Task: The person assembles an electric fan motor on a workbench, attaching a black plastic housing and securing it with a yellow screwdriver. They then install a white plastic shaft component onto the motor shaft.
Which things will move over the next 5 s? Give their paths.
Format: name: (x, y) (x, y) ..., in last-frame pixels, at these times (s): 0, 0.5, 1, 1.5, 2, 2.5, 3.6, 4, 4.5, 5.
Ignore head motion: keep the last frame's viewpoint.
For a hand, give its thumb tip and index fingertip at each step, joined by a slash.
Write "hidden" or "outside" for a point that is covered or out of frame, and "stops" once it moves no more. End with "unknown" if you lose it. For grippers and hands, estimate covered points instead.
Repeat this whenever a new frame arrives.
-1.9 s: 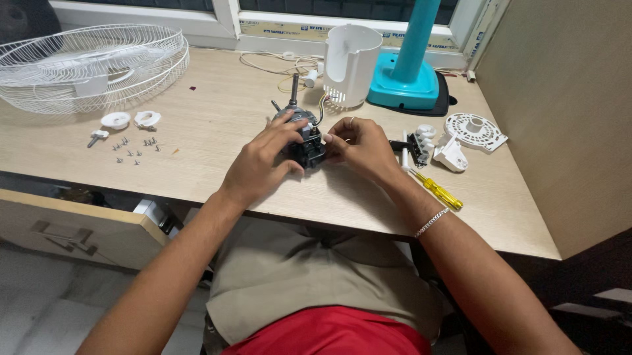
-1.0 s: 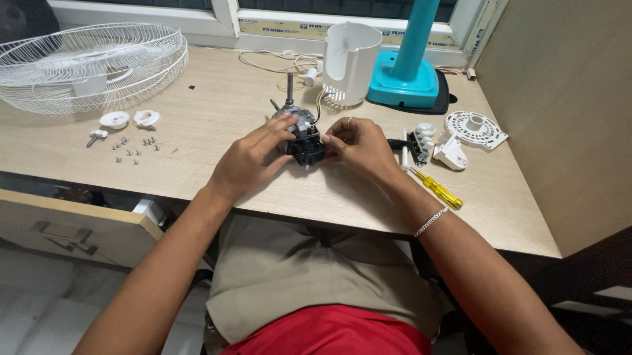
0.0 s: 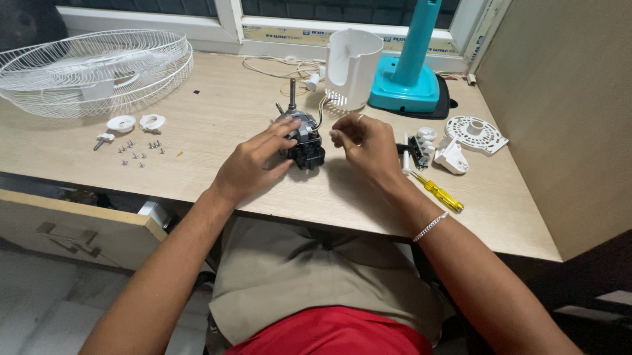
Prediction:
grey fan motor with black housing: (302, 139) (296, 135) (293, 133) (291, 133) stops
left hand: (291, 163)/(295, 149) (287, 163)/(292, 142) (284, 161)/(291, 145) (278, 157)/(289, 140) (283, 161)/(290, 141) (285, 162)/(288, 148) (283, 163)/(284, 127) (290, 164)/(292, 137) stops
right hand: (333, 133)/(333, 129) (299, 160)/(288, 148) (296, 158)/(289, 145) (287, 157)/(282, 146) (289, 154)/(289, 144) (291, 144)/(293, 135) (296, 151)/(293, 141) (298, 149)/(298, 139) (302, 141)/(305, 136) (300, 144)/(303, 137)

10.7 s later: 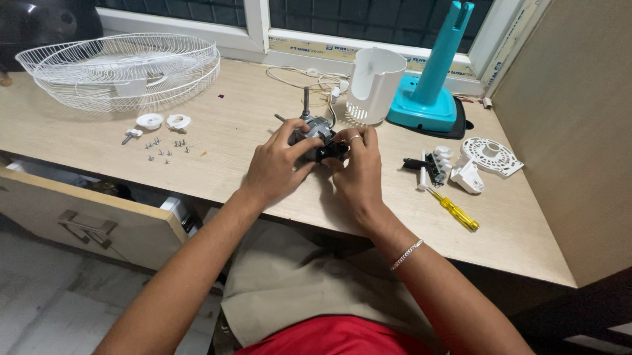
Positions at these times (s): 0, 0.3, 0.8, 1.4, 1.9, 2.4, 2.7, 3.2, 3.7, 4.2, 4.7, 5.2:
right hand: (327, 161)/(337, 139) (326, 161)/(333, 148) (324, 159)/(325, 151) stops

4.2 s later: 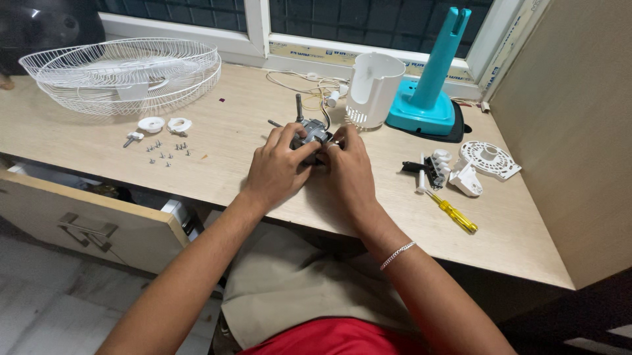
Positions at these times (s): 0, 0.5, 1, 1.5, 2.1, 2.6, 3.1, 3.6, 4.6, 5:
grey fan motor with black housing: (312, 140) (312, 140) (313, 139) (316, 142) (328, 151) (326, 151) (327, 151) (326, 150) (324, 150) (321, 149)
yellow screwdriver: (452, 212) (452, 212) (452, 212) (452, 212) (452, 212) (452, 212) (452, 212) (452, 212) (437, 206) (363, 179)
left hand: (310, 169)/(316, 145) (311, 169)/(317, 146) (310, 167)/(318, 145) (312, 168)/(318, 147) (318, 180)/(317, 148) (328, 148)/(297, 141) (321, 143)/(306, 141) (328, 157)/(305, 145) (323, 157)/(304, 145) (322, 156)/(303, 146)
right hand: (322, 158)/(325, 149) (321, 164)/(323, 152) (320, 171)/(324, 150) (333, 168)/(341, 135) (347, 175)/(352, 142) (347, 172)/(357, 140) (344, 175)/(356, 142) (344, 175)/(355, 145) (434, 209)/(431, 198) (352, 187)/(350, 162)

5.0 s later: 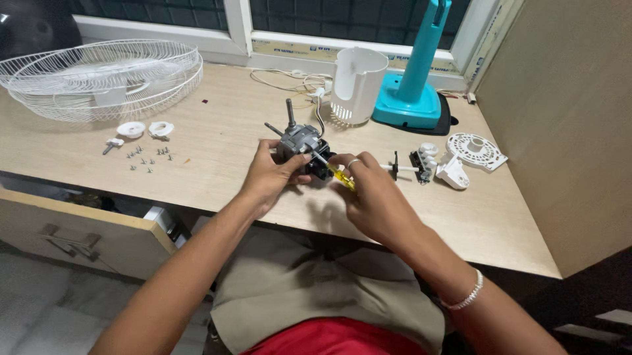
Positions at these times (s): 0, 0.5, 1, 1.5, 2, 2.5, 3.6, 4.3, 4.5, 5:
right hand: (334, 187)/(330, 162) (342, 192)/(335, 176) (341, 192)/(335, 175) (341, 190)/(337, 178) (339, 188)/(336, 177) (336, 189)/(337, 176) (329, 181)/(341, 182) (328, 178)/(341, 181) (325, 189)/(342, 173) (325, 180)/(339, 181)

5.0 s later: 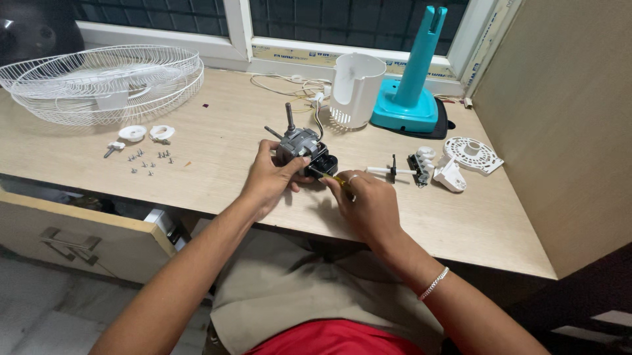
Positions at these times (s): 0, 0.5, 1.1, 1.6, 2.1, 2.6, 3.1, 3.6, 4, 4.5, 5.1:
right hand: (325, 181)/(339, 183) (325, 182)/(342, 189) (327, 181)/(336, 176) (326, 183)/(339, 180) (327, 184)/(340, 177) (327, 190)/(339, 171) (326, 182)/(338, 172) (335, 189)/(336, 174) (325, 182)/(334, 173) (328, 185)/(334, 173) (331, 183)/(337, 182)

